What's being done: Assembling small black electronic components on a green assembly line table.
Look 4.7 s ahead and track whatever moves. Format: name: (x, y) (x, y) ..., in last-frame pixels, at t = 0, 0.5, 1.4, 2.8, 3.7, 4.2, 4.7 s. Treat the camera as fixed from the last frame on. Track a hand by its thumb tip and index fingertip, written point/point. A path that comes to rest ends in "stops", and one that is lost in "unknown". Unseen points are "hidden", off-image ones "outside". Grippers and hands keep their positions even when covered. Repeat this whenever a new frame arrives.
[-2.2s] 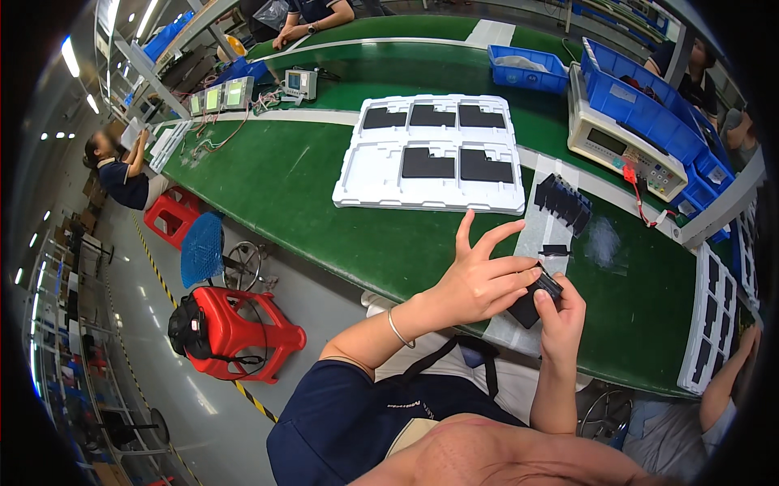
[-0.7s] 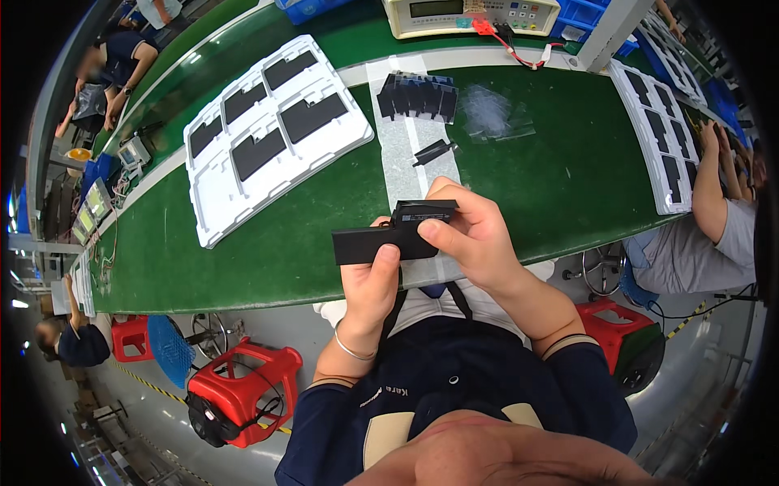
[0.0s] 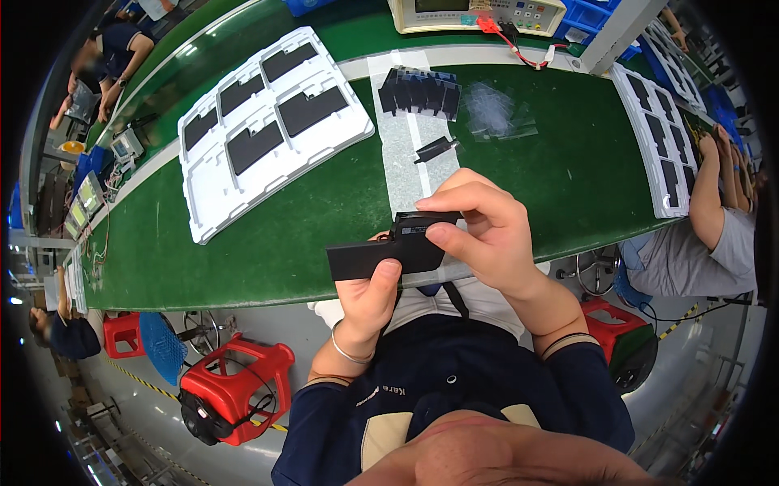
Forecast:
black L-shaped battery: (394, 250) (405, 263) (403, 250) (394, 233) (410, 217) (421, 219) (415, 229)
left hand: (391, 273)/(384, 226) (398, 276)/(411, 253) (394, 260)/(400, 237) (403, 236)/(399, 244) (447, 243)/(410, 189) (400, 232)/(400, 206) (404, 206)/(415, 199)
right hand: (428, 235)/(422, 208) (437, 262)/(421, 233) (429, 250)/(429, 215) (413, 245)/(420, 231) (425, 218)/(436, 218) (440, 213)/(448, 216) (440, 210)/(450, 214)

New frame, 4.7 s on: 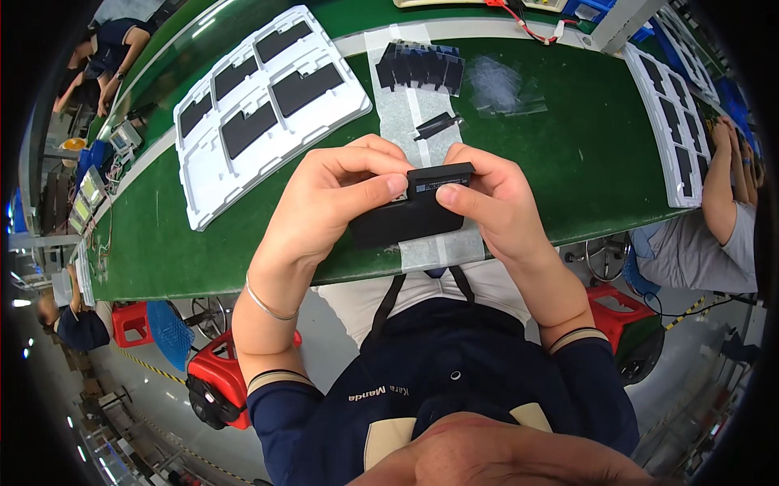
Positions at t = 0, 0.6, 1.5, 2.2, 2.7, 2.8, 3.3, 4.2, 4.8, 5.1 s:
black L-shaped battery: (411, 211) (414, 224) (419, 210) (426, 193) (432, 190) (432, 190) (431, 187) (406, 178) (394, 210) (392, 208)
left hand: (399, 187)/(412, 178) (405, 196)/(410, 190) (407, 189)/(412, 181) (407, 168)/(416, 157) (410, 173)/(421, 158) (409, 174)/(421, 157) (415, 173)/(423, 157) (396, 212)/(370, 144) (390, 224)/(406, 220) (386, 224)/(403, 221)
right hand: (438, 191)/(450, 194) (437, 202)/(453, 203) (437, 198)/(453, 198) (434, 185)/(449, 182) (440, 182)/(454, 182) (441, 182)/(454, 181) (440, 181)/(452, 177) (441, 171)/(448, 168) (429, 181)/(437, 181) (430, 178)/(430, 175)

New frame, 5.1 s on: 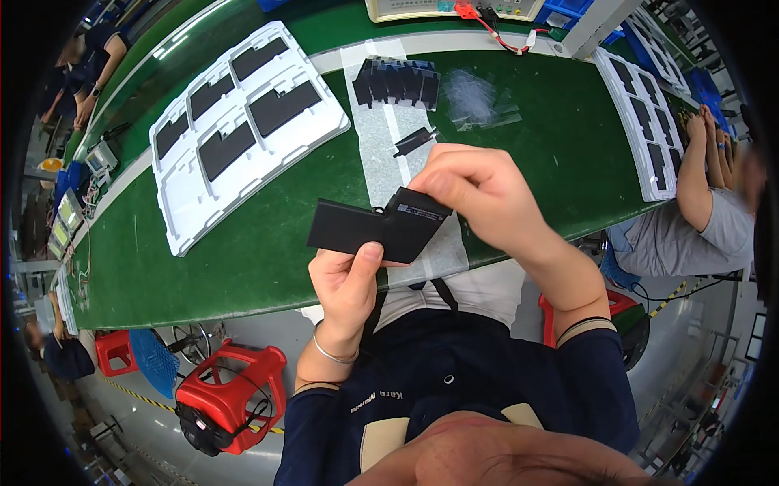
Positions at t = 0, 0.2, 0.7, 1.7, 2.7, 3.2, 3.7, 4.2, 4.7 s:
black L-shaped battery: (381, 227) (381, 228) (364, 228) (369, 224) (188, 191) (182, 191) stops
black adhesive tape strip: (414, 141) (414, 141) (414, 141) (414, 141) (408, 140) (398, 261) (405, 178) (425, 200) (389, 180)
left hand: (373, 242)/(389, 238) (370, 242)/(383, 241) (367, 245)/(376, 210) (366, 237)/(378, 212) (187, 213)/(182, 197) (374, 195)/(391, 159) (399, 171)/(404, 160) (413, 212)/(418, 208) (371, 170)/(370, 171)
right hand: (417, 195)/(415, 192) (406, 192)/(407, 196) (424, 145)/(414, 197) (421, 193)/(421, 185) (431, 212)/(415, 162) (431, 276)/(417, 274) (435, 197)/(428, 197) (420, 223)/(419, 184) (474, 102)/(467, 72)

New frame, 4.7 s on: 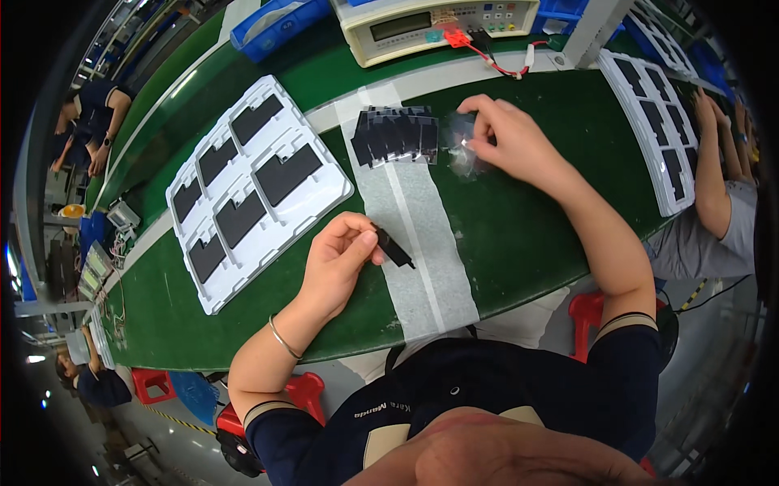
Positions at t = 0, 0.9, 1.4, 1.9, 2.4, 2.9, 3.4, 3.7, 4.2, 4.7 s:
black L-shaped battery: (257, 118) (257, 118) (251, 121) (264, 125) (398, 254) (403, 271) (415, 288) (419, 285) stops
left hand: (375, 239)/(375, 239) (347, 203)/(339, 189) (248, 141)/(232, 114) (243, 130)/(240, 123) (374, 249)/(393, 244) (386, 270)/(413, 264) (399, 284)/(422, 288) (400, 279)/(425, 284) stops
right hand: (474, 143)/(463, 113) (455, 156)/(452, 141) (444, 179)/(436, 162) (443, 168)/(431, 144) (420, 252)/(397, 214) (429, 276)/(391, 235) (427, 263)/(412, 249) (419, 262)/(418, 250) (416, 258)/(423, 248) (420, 256)/(425, 247)

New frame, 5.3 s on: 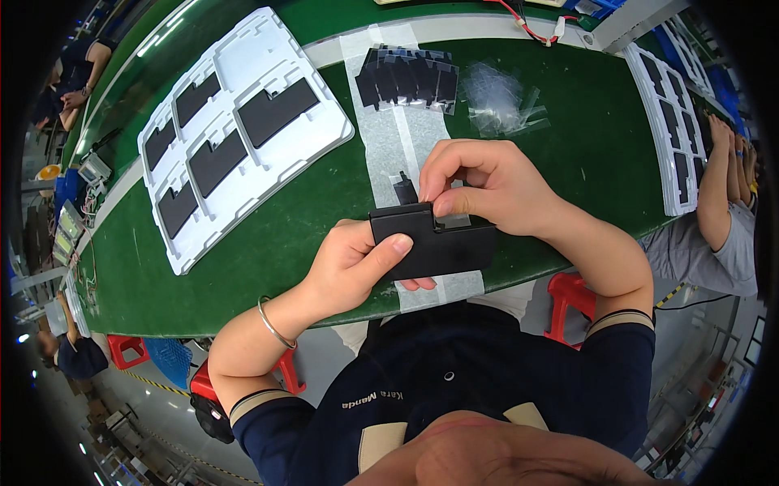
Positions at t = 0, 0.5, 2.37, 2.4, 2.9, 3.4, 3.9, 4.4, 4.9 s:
black L-shaped battery: (431, 244) (403, 196) (468, 221) (468, 221) (466, 221) (465, 220) (464, 217) (451, 194) (402, 187)
black adhesive tape strip: (405, 190) (405, 190) (421, 218) (421, 218) (420, 216) (421, 217) (418, 209) (399, 184) (400, 153)
left hand: (407, 237)/(433, 240) (374, 208)/(395, 192) (385, 259)/(406, 235) (385, 259)/(407, 236) (389, 258)/(407, 233) (388, 255)/(406, 235) (391, 249)/(419, 224) (354, 196)/(323, 94) (385, 185)/(364, 122)
right hand: (435, 215)/(435, 201) (447, 204)/(445, 180) (489, 273)/(447, 208) (489, 273)/(447, 208) (491, 274)/(447, 207) (485, 274)/(451, 211) (488, 269)/(449, 212) (446, 164)/(421, 124) (430, 140)/(439, 131)

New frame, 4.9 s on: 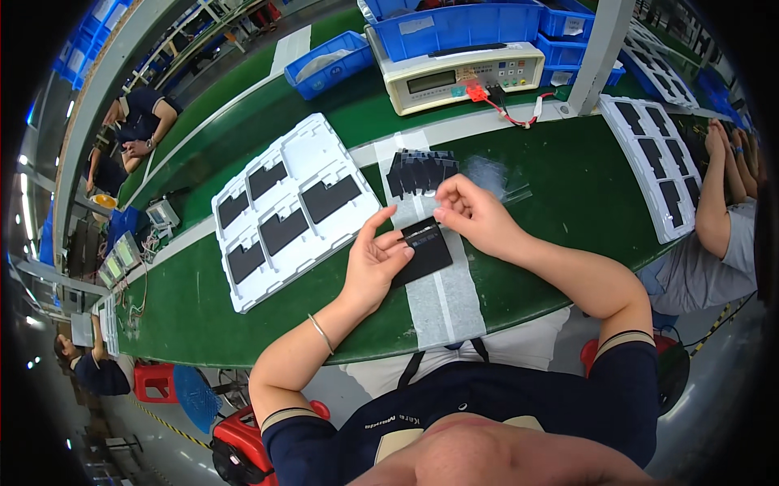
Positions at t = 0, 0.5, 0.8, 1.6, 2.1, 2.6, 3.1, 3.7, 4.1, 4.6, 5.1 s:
black L-shaped battery: (421, 254) (418, 255) (416, 246) (419, 251) (419, 251) (416, 253) (416, 241) (400, 218) (409, 246) (413, 247) (404, 239)
black adhesive tape strip: (419, 228) (418, 230) (412, 220) (422, 223) (422, 226) (418, 235) (418, 226) (410, 224) (417, 216) (416, 223) (411, 215)
left hand: (408, 253)/(393, 207) (407, 255)/(394, 211) (402, 249)/(384, 211) (397, 242)/(403, 232) (399, 240)/(404, 238) (398, 244)/(394, 245) (393, 236)/(389, 233) (440, 274)/(404, 211) (401, 250)/(375, 196) (398, 258)/(379, 212) (402, 256)/(382, 220)
right hand: (437, 217)/(445, 210) (488, 167)/(495, 169) (448, 208)/(447, 199) (435, 245)/(447, 245) (433, 248)/(445, 244) (426, 255)/(439, 247) (424, 246)/(439, 236) (418, 236)/(429, 231) (428, 240)/(431, 232) (440, 225)/(440, 222) (428, 217)/(432, 209)

